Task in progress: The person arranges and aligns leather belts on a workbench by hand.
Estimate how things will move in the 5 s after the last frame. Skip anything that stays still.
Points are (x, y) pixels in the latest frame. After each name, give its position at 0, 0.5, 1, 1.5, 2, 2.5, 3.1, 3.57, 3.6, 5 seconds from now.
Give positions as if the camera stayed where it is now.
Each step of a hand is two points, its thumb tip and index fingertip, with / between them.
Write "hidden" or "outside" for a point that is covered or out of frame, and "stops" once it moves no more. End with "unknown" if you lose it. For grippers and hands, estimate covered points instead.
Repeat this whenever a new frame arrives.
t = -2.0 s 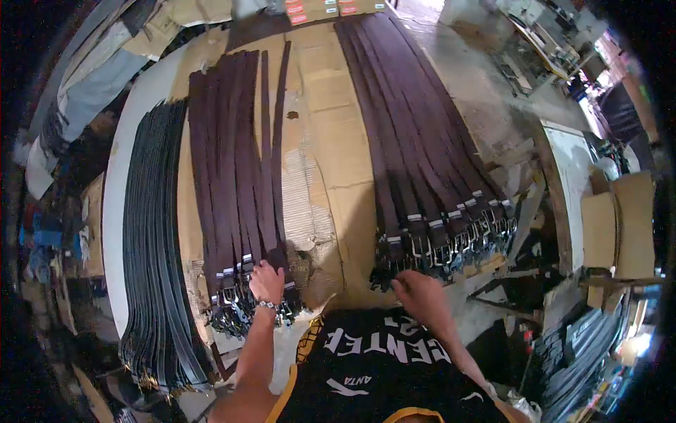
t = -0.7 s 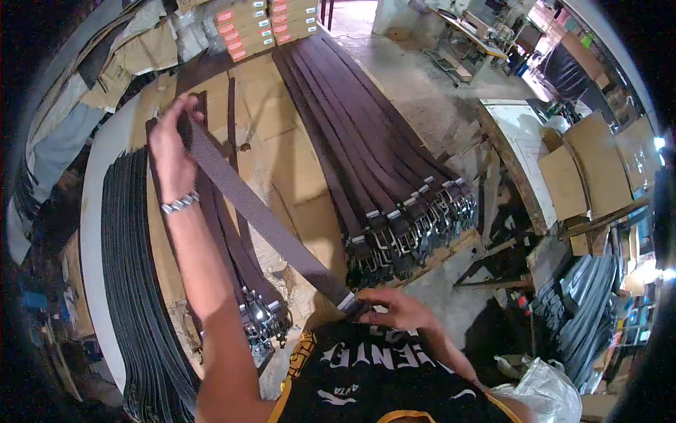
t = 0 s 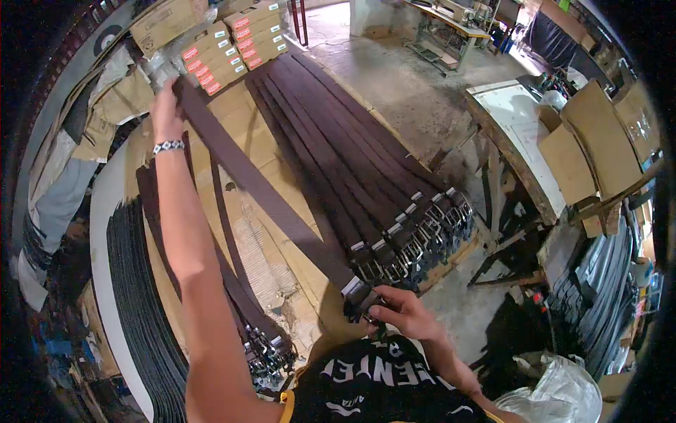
brown leather belt with silver buckle: (211, 132) (311, 178) (306, 178) (306, 187) (314, 179) (316, 179) (313, 170) (310, 169) (311, 169) (307, 164)
left hand: (174, 77)/(181, 79) (305, 151)/(315, 155) (298, 145)/(295, 145) (306, 162)/(302, 171) (336, 212)/(332, 228) (354, 258)/(351, 264) (362, 268)/(353, 269) (367, 278)/(361, 280) (366, 278)/(362, 281) (349, 221)/(338, 215)
right hand: (372, 313)/(365, 304) (416, 325)/(414, 319) (393, 302)/(394, 299) (387, 291)/(385, 291) (377, 277)/(381, 272) (376, 298)/(393, 276) (377, 281)/(395, 264) (374, 288)/(390, 272) (374, 289)/(390, 273) (400, 243)/(414, 219)

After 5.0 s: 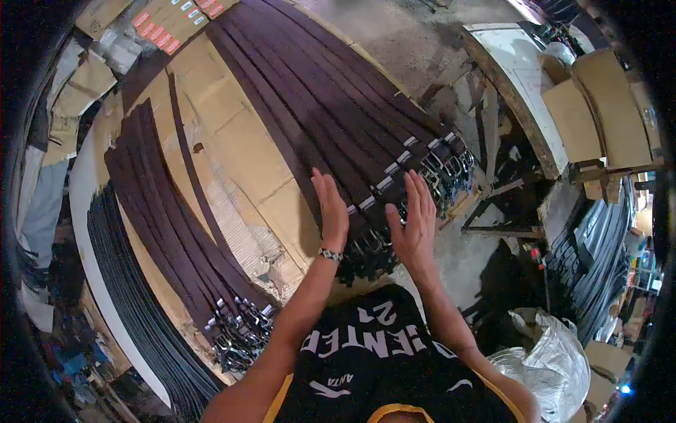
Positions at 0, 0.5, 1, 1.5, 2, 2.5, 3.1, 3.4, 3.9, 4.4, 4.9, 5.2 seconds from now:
left hand: (330, 178)/(317, 168) (317, 171)/(304, 167) unknown
right hand: (393, 205)/(411, 176) (390, 201)/(402, 175) (424, 184)/(434, 165) (473, 183)/(472, 175) (476, 173)/(475, 171) (481, 190)/(482, 183) (443, 265)/(442, 253) (447, 280)/(447, 268) (462, 243)/(461, 236) (488, 139)/(489, 132) (460, 132)/(455, 132) (472, 135)/(472, 128)

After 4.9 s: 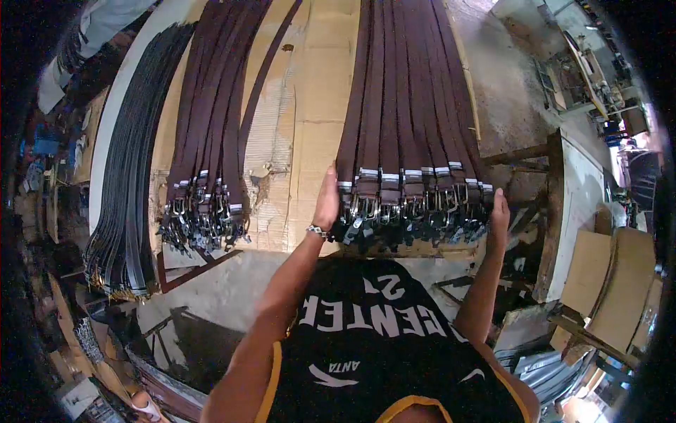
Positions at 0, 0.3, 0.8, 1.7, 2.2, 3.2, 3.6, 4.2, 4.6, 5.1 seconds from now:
brown leather belt with silver buckle: hidden hidden hidden hidden (201, 103) (226, 94) (227, 91) (224, 36) outside (365, 50)
left hand: (305, 166)/(321, 160) (305, 183)/(312, 177) (325, 202)/(326, 196) (186, 199)/(177, 190) (207, 194)/(204, 198) (227, 188)/(225, 200) (224, 156)/(237, 169) outside outside (372, 24)/(373, 22)
right hand: (498, 191)/(494, 191) (506, 199)/(510, 197) (399, 170)/(412, 147) (279, 191)/(283, 181) (220, 217)/(237, 214) (235, 217)/(246, 208) (228, 197)/(236, 188) (296, 274)/(298, 253) (325, 224)/(329, 210) (346, 240)/(357, 231)

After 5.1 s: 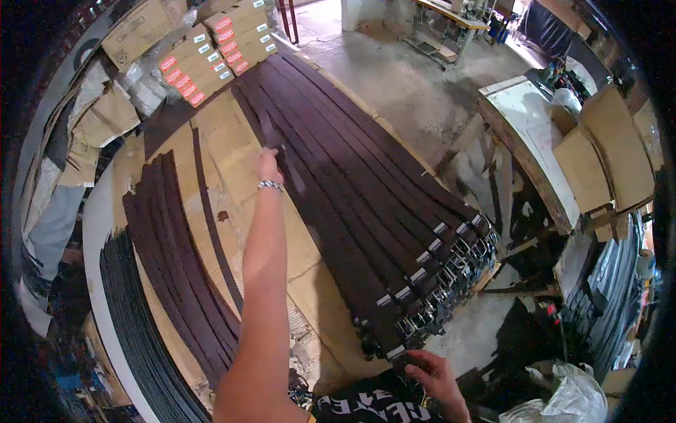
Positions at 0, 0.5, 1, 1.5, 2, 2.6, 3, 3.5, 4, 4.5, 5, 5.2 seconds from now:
brown leather belt with silver buckle: (294, 190) (298, 204) (293, 197) (298, 221) (303, 217) (304, 213) (304, 209) (300, 207) stops
left hand: (276, 148)/(275, 143) (287, 181)/(278, 177) (277, 171)/(269, 169) (361, 324)/(357, 342) (355, 307)/(356, 317) (354, 302)/(355, 314) (353, 295)/(353, 305) (361, 311)/(343, 294) (387, 324)/(373, 297) (393, 323)/(375, 297) (276, 368)/(265, 370) (274, 373)/(259, 374)
right hand: (406, 369)/(408, 353) (412, 378)/(411, 363) (385, 361)/(387, 345) (386, 362)/(389, 345) (382, 374)/(384, 357) (379, 363)/(388, 346) (390, 358)/(395, 350) (403, 364)/(415, 347) (401, 348)/(413, 318) (401, 348)/(412, 319) (355, 378)/(351, 366) (334, 380)/(329, 368)

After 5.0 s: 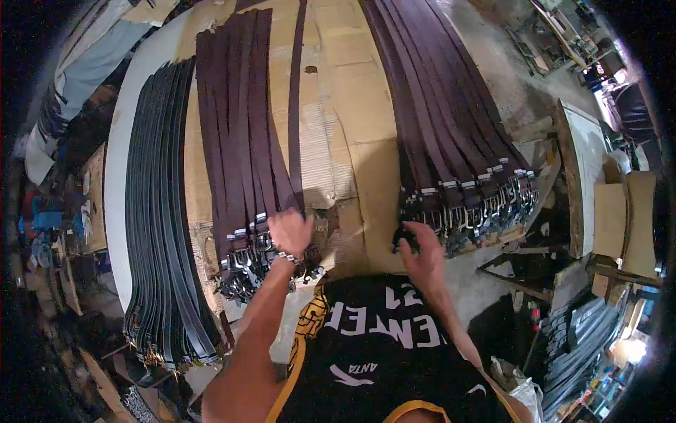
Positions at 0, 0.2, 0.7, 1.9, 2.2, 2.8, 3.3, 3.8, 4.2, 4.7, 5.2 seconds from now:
brown leather belt with silver buckle: hidden hidden hidden (268, 126) (268, 126) (269, 131) (294, 120) (306, 52) (355, 8) (408, 87) (426, 79)
left hand: (308, 221)/(295, 219) (300, 227)/(283, 223) (373, 211)/(366, 206) (323, 221)/(313, 224) (313, 236)/(300, 238) (314, 244)/(301, 240) (329, 178)/(344, 189) outside outside (401, 57)/(388, 59) (420, 156)/(409, 174)
right hand: (406, 242)/(411, 225) (370, 248)/(370, 234) (404, 204)/(411, 185) (389, 244)/(389, 232) (362, 259)/(360, 250) (349, 263)/(348, 255) (381, 244)/(376, 236) (444, 316)/(436, 304) (457, 283)/(450, 263) (451, 270)/(449, 257) (464, 263)/(462, 246)

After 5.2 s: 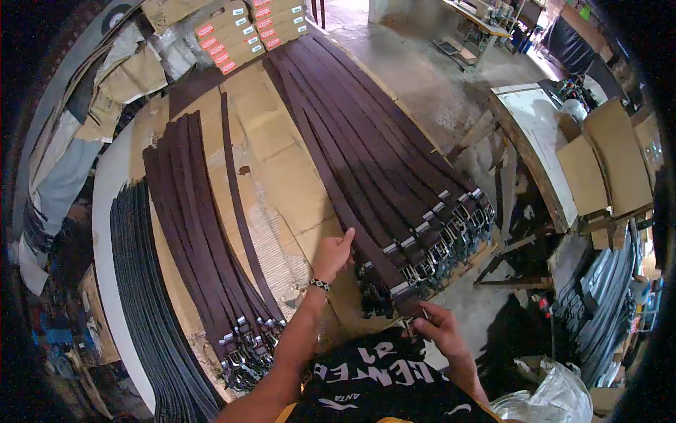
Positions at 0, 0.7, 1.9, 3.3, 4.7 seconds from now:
brown leather belt with silver buckle: (232, 185) (232, 185) (232, 185) (241, 224) (243, 145)
left hand: (353, 233)/(350, 251) (356, 220)/(356, 226) (340, 200)/(332, 194) (304, 295)/(301, 298) (187, 80)/(190, 79)
right hand: (416, 323)/(412, 306) (403, 326)/(402, 311) (393, 309)/(393, 309) (329, 338)/(329, 302) (423, 370)/(410, 360)

